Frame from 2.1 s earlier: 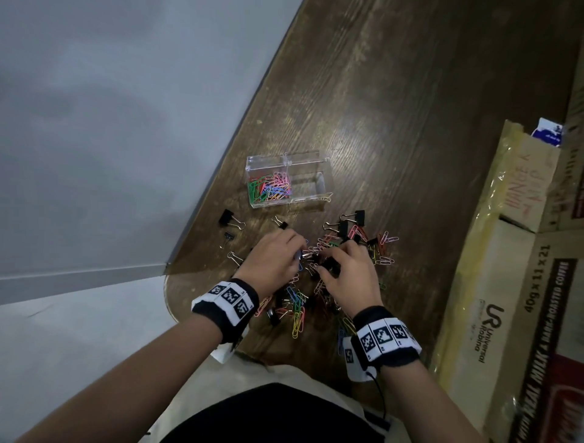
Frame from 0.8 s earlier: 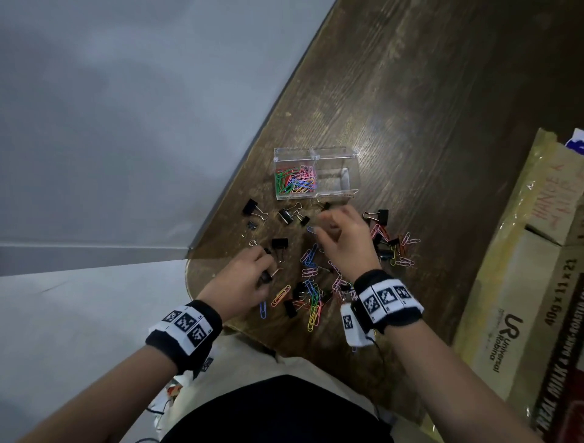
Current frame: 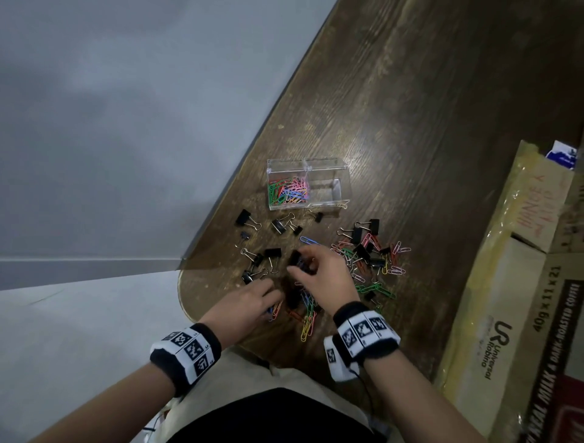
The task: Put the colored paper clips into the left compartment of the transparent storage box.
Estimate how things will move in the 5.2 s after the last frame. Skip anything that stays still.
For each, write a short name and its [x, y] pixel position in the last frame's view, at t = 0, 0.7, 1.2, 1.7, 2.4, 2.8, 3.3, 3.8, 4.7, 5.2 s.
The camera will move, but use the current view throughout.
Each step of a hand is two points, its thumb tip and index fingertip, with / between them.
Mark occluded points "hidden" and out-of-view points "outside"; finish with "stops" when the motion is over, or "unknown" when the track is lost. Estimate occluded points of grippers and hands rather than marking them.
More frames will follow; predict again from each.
blue paper clip: [308, 241] [308, 241] [308, 241] [308, 241] [308, 241] [334, 257] [319, 258] [291, 188] hidden hidden
orange and pink paper clips: [276, 311] [281, 301] [294, 203] hidden hidden hidden hidden hidden hidden hidden
blue and pink paper clips: [303, 270] [303, 270] [300, 228] [298, 182] hidden hidden hidden hidden hidden hidden
red paper clip: hidden hidden hidden hidden hidden hidden [331, 251] [308, 193] hidden hidden
left hand: [270, 315]/[282, 297] [280, 301]/[273, 293] [291, 208]/[287, 208] [277, 230]/[277, 226] [299, 254]/[305, 246] [330, 265]/[328, 249] [301, 264]/[307, 255] [288, 195]/[287, 196] [280, 303]/[276, 292] [301, 314]/[306, 296]
right hand: [290, 268]/[298, 251] [320, 277]/[312, 257] [303, 270]/[309, 271] [297, 187]/[304, 191] [340, 263]/[339, 247] [341, 263]/[343, 243] [336, 254]/[339, 252] [308, 201]/[310, 199] [322, 314]/[326, 297] [323, 310]/[328, 301]

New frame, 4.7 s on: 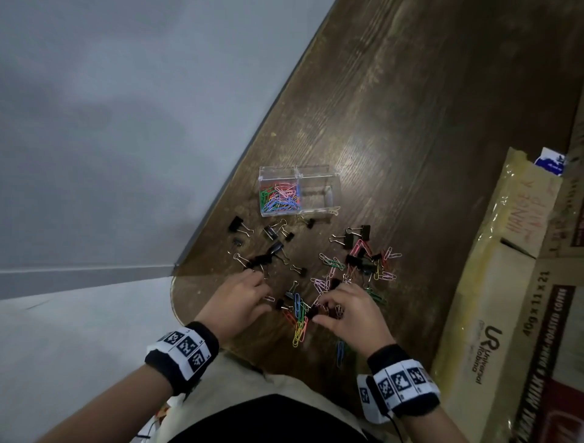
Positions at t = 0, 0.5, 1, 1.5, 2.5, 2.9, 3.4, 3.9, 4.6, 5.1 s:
orange paper clip: hidden hidden hidden hidden [290, 230] [273, 198] hidden hidden hidden hidden
blue paper clip: hidden hidden hidden hidden [288, 295] [288, 295] [288, 295] [285, 297] [293, 266] [287, 189]
red paper clip: hidden hidden hidden hidden [265, 296] [265, 296] [265, 296] [269, 266] [274, 219] hidden
left hand: [272, 310]/[268, 298] [292, 321]/[298, 303] [285, 324]/[290, 305] [303, 336]/[300, 312] [290, 239]/[292, 230] [272, 205]/[270, 195] [261, 295]/[264, 283] [266, 306]/[261, 299] [271, 223]/[270, 225] [253, 221]/[256, 218]
right hand: [313, 320]/[317, 303] [314, 316]/[319, 307] [319, 280]/[322, 269] [320, 311]/[329, 285] [320, 266]/[319, 268] [299, 198]/[299, 198] [304, 263]/[307, 256] [290, 305]/[291, 291] [296, 265]/[298, 269] [294, 188]/[294, 187]

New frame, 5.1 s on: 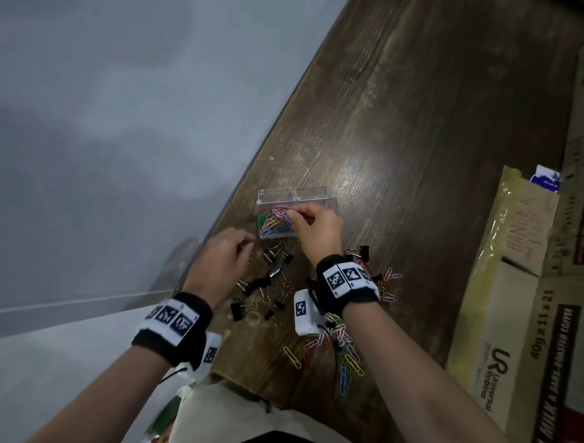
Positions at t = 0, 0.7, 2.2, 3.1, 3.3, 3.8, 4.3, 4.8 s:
yellow paper clip: [292, 357] [299, 354] [280, 214] hidden hidden hidden hidden hidden
pink paper clip: hidden [334, 335] [308, 246] hidden hidden hidden hidden hidden
red paper clip: hidden hidden hidden hidden hidden [383, 283] [383, 289] [331, 243]
left hand: [251, 245]/[254, 242] [296, 352]/[293, 346] [282, 219]/[277, 218] [334, 295]/[344, 288] [355, 272]/[373, 266] [354, 266]/[364, 263] [363, 273]/[355, 270] [299, 226]/[298, 228]
right hand: [291, 211]/[292, 210] [337, 341]/[338, 330] [314, 254]/[313, 256] [396, 302]/[399, 281] [386, 295]/[393, 265] [387, 287]/[390, 288] [389, 290]/[386, 292] [339, 250]/[335, 252]

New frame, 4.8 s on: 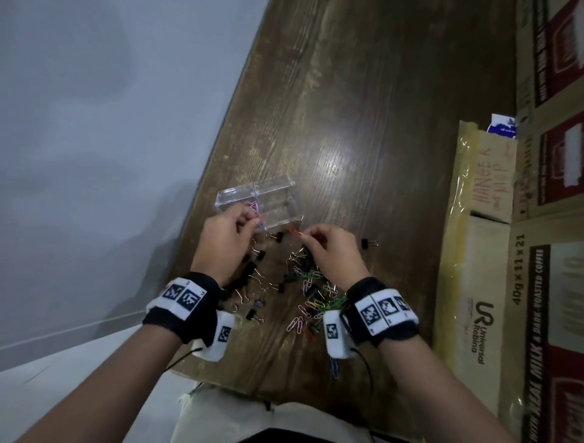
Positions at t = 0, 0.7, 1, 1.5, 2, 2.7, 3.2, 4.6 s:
yellow paper clip: [354, 269] [354, 269] [354, 269] [347, 263] [350, 264] [236, 211] hidden hidden
pink paper clip: hidden hidden [334, 262] [324, 260] [314, 258] hidden hidden hidden
left hand: [258, 220]/[257, 222] [268, 259]/[271, 256] [325, 261]/[328, 256] [323, 264]/[323, 257] [312, 261]/[309, 263] [241, 231]/[240, 229] [307, 268]/[310, 265] [311, 316]/[325, 310]
right hand: [303, 236]/[300, 239] [335, 256]/[333, 249] [364, 287]/[368, 270] [356, 276]/[356, 273] [359, 274]/[357, 277] [262, 216]/[257, 210] [364, 281]/[359, 271] [364, 302]/[361, 302]

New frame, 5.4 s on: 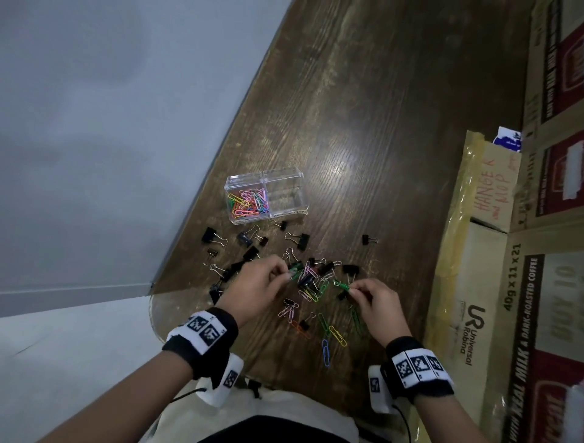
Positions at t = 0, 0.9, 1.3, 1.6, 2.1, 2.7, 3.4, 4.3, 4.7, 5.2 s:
green paper clip: [342, 286] [322, 282] [322, 282] [274, 224] hidden hidden hidden hidden hidden hidden
green paper clip: [294, 270] [262, 217] [270, 228] [242, 198] hidden hidden hidden hidden hidden hidden
black binder clip: hidden hidden hidden hidden hidden hidden [338, 263] [349, 239] stops
left hand: [290, 275]/[287, 278] [261, 224]/[260, 222] [268, 235]/[266, 234] [242, 198]/[242, 196] [234, 246]/[235, 246] [293, 297]/[296, 268] [320, 263]/[318, 254] [291, 266]/[294, 257] [275, 292]/[277, 269] [282, 287]/[284, 279]
right hand: [353, 292]/[349, 290] [326, 287]/[320, 288] [330, 286]/[326, 285] [286, 229]/[283, 230] [276, 211]/[273, 203] [328, 308]/[330, 289] [332, 267]/[335, 257] [338, 278]/[336, 257] [324, 283]/[316, 262] [321, 276]/[329, 255]

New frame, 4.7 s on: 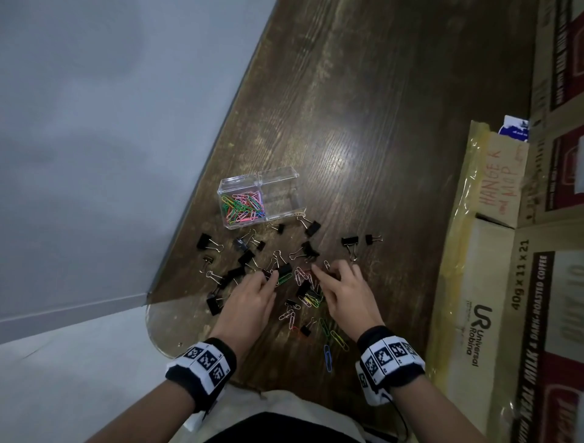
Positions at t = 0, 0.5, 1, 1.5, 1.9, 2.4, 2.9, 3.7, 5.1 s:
green and pink paper clips: hidden hidden hidden [253, 247] [233, 220] hidden hidden hidden hidden
left hand: [274, 299]/[275, 274] [281, 293]/[283, 284] [281, 289]/[283, 286] [247, 242]/[251, 230] [225, 215]/[225, 206] [228, 244]/[232, 238] [282, 300]/[294, 279] [282, 283]/[279, 287] [278, 279]/[280, 275]
right hand: [324, 287]/[316, 265] [320, 280]/[329, 258] [323, 273]/[322, 268] [288, 238]/[287, 238] [265, 220]/[266, 219] [297, 239]/[292, 229] [324, 300]/[322, 272] [314, 281]/[316, 278] [311, 304]/[307, 298]

